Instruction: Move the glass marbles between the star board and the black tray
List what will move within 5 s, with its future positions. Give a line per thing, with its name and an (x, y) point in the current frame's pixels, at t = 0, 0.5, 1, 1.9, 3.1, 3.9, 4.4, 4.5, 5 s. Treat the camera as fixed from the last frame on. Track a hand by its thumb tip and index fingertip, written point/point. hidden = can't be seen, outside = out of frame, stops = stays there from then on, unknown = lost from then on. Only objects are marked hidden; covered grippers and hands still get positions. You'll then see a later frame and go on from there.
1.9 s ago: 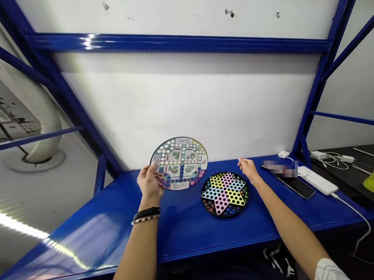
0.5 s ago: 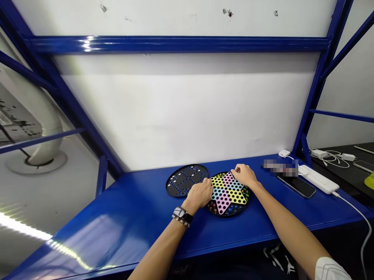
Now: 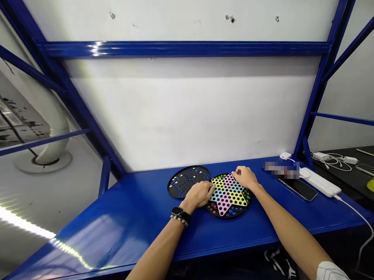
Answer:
left hand: (215, 185)/(211, 194) (202, 177)/(200, 185) (212, 186)/(213, 190) (197, 175)/(195, 184) (219, 208)/(217, 210) (220, 206)/(218, 210) (200, 181)/(197, 189) (196, 181)/(194, 185) (214, 205)/(212, 209)

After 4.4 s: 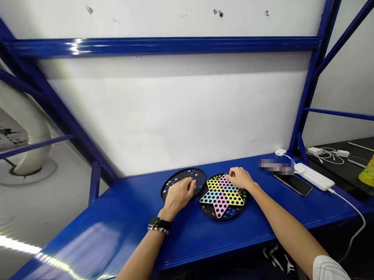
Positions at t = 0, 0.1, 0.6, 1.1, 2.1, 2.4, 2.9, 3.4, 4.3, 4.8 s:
left hand: (196, 183)/(192, 191) (191, 183)/(190, 188) (210, 207)/(209, 211) (216, 213)/(214, 215) (216, 211)/(213, 217) (219, 215)/(215, 217) (216, 216)/(216, 217) (188, 189)/(188, 189) (240, 217)/(238, 213) (238, 211)/(237, 214)

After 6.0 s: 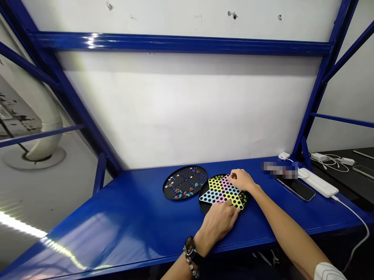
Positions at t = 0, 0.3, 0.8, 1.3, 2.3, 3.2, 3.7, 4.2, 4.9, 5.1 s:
left hand: (238, 208)/(233, 218) (238, 209)/(231, 221) (199, 176)/(195, 184) (237, 217)/(236, 213) (236, 212)/(230, 218) (236, 216)/(226, 223) (233, 205)/(223, 218) (234, 210)/(226, 220) (186, 172)/(185, 179) (183, 171)/(185, 178)

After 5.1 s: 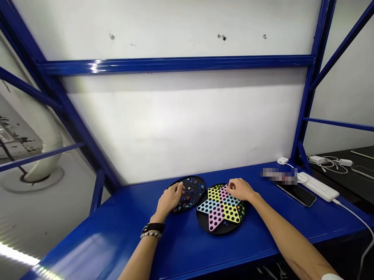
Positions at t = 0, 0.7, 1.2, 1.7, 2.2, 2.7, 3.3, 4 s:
left hand: (183, 182)/(185, 190) (224, 226)/(226, 228) (189, 194)/(190, 195) (218, 188)/(219, 186) (222, 184)/(222, 185) stops
right hand: (228, 189)/(231, 191) (229, 189)/(230, 191) (228, 182)/(232, 188) (231, 174)/(232, 184) (235, 181)/(234, 186) (240, 193)/(235, 191) (232, 187)/(234, 192) (230, 187)/(238, 195)

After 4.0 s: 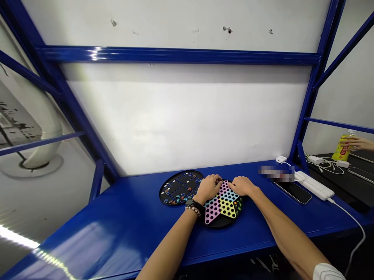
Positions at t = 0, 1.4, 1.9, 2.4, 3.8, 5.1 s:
right hand: (228, 183)/(235, 191) (244, 164)/(242, 169) (243, 164)/(241, 169) (236, 166)/(236, 173) (226, 169)/(225, 174) (239, 207)/(240, 208)

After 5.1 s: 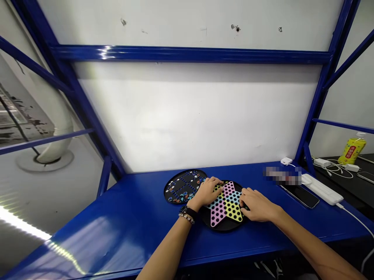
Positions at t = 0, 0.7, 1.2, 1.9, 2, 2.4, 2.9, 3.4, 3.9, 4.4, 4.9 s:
handful of green glass marbles: hidden (251, 164) (246, 175) (242, 178) (242, 179) (242, 179) (242, 179) (242, 178) (248, 178) stops
left hand: (223, 188)/(224, 185) (240, 196)/(242, 195) (245, 205)/(244, 205) (243, 202)/(246, 203) (244, 201)/(246, 203) (244, 202)/(244, 206) (245, 203)/(243, 206) (244, 195)/(238, 196) (243, 187)/(245, 185) (246, 197)/(243, 195) (245, 192)/(247, 189)
right hand: (243, 208)/(244, 209) (252, 161)/(250, 162) (245, 169)/(244, 171) (242, 169)/(240, 174) (241, 169)/(240, 174) (241, 168)/(239, 175) (241, 169)/(239, 175) (241, 168)/(239, 175) (245, 167)/(246, 173) stops

